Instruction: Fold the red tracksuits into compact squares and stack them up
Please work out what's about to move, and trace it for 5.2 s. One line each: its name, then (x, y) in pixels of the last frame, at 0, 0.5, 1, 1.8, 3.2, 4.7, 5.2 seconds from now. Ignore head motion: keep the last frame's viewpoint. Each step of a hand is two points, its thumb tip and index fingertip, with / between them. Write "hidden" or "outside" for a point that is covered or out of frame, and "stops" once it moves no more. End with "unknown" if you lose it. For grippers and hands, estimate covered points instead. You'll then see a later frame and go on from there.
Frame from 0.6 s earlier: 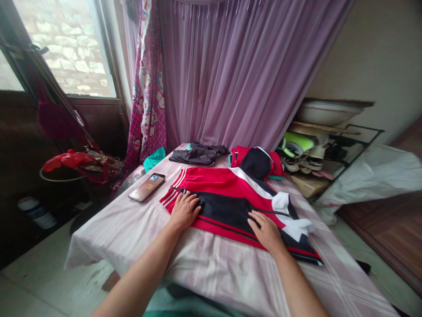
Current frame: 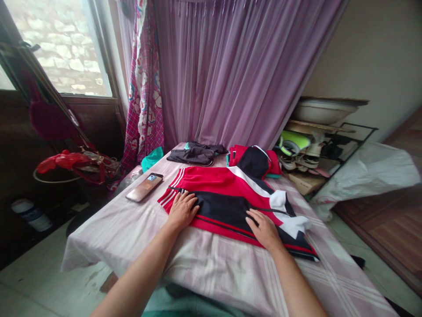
left hand: (198, 206)/(199, 200) (198, 206)/(198, 200) (198, 206)/(199, 199) (199, 206)/(199, 199) (198, 205)/(198, 199) (188, 177)/(191, 181) (188, 177)/(189, 180)
right hand: (248, 218)/(245, 212) (248, 218)/(245, 212) (225, 210)/(224, 200) (231, 206)/(231, 199) (235, 209)/(231, 203) (279, 167)/(276, 166) (274, 210)/(287, 220)

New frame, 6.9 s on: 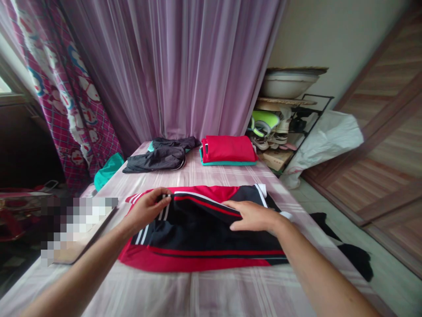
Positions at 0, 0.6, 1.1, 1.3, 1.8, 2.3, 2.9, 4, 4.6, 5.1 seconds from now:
left hand: (173, 198)/(173, 197) (157, 191)/(157, 183) (180, 202)/(178, 191) (180, 203)/(178, 191) (181, 203)/(178, 192) (181, 203)/(177, 192) (181, 203)/(177, 192) (169, 220)/(167, 210) (167, 229)/(167, 216) (168, 229)/(167, 217)
right hand: (234, 225)/(220, 204) (247, 190)/(244, 187) (195, 208)/(194, 196) (227, 201)/(226, 191) (239, 182)/(239, 180) (241, 180)/(243, 181) (207, 202)/(208, 191) (204, 211)/(202, 200) (218, 224)/(213, 218) (218, 225)/(213, 219)

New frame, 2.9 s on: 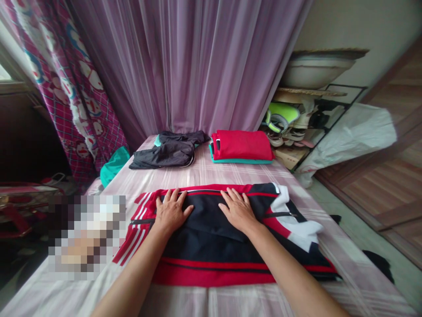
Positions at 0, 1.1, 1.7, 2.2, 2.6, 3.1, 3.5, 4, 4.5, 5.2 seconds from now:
left hand: (192, 204)/(187, 192) (180, 225)/(178, 212) (179, 234)/(177, 219) stops
right hand: (220, 204)/(220, 191) (217, 214)/(215, 202) (233, 229)/(227, 222) (234, 231)/(228, 223) stops

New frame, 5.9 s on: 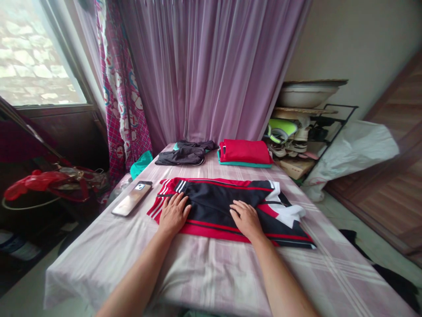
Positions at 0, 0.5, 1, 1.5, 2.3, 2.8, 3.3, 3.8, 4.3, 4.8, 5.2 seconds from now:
red, navy and white tracksuit jacket: (220, 210) (224, 210) (222, 210) (217, 205) (242, 212) (241, 217) (243, 215) (213, 189) (212, 188) (214, 189) (214, 194)
left hand: (190, 205)/(189, 198) (162, 201)/(161, 195) (159, 209)/(155, 215) (171, 197)/(165, 201) (250, 213)/(245, 209) (206, 179)/(203, 179) (209, 179)/(206, 177) (185, 199)/(177, 195) (183, 197)/(182, 198) (180, 200)/(182, 204) (175, 200)/(176, 205)
right hand: (232, 210)/(228, 207) (211, 192)/(207, 190) (172, 181)/(173, 178) (186, 174)/(182, 173) (237, 180)/(232, 176) (249, 180)/(249, 176) (252, 179)/(251, 176) (212, 165)/(209, 158) (237, 210)/(242, 222) (247, 207)/(243, 211) (251, 215)/(249, 220)

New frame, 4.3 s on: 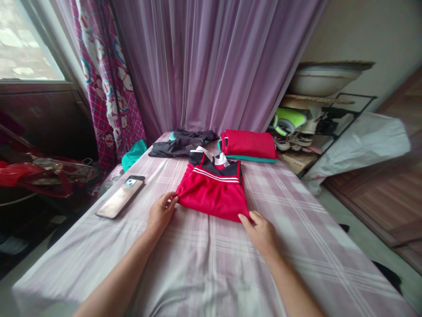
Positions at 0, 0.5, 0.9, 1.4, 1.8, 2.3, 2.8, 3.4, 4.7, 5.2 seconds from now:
red, navy and white tracksuit jacket: (212, 187) (215, 190) (215, 195) (217, 200) (217, 200) (221, 206) (216, 191) (215, 191) stops
left hand: (179, 196)/(178, 196) (176, 200)/(178, 203) (170, 200)/(171, 205) (176, 210)/(172, 217) (179, 226)/(189, 208) (175, 209)/(171, 208) (190, 169)/(184, 164) (210, 174)/(208, 168) (196, 180)/(194, 173) (196, 180)/(194, 173)
right hand: (241, 214)/(245, 225) (252, 209)/(245, 212) (256, 218)/(252, 222) (258, 220)/(254, 213) (260, 227)/(247, 209) (272, 214)/(259, 205) (243, 178)/(245, 174) (215, 173)/(215, 167) (228, 183)/(228, 177) (222, 181)/(222, 173)

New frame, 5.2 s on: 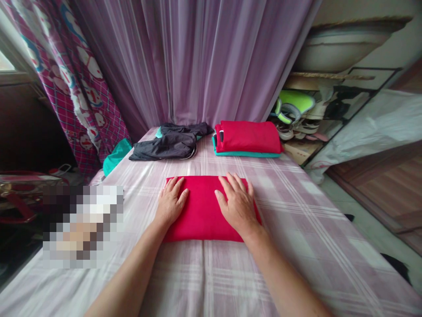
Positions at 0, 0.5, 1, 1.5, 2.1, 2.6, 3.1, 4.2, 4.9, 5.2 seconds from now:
red, navy and white tracksuit jacket: (207, 208) (207, 208) (207, 208) (207, 208) (207, 208) (207, 208) (207, 208) (208, 208) (207, 208) (210, 199)
right hand: (218, 191)/(217, 178) (210, 199)/(209, 186) (210, 199)/(209, 186) unknown

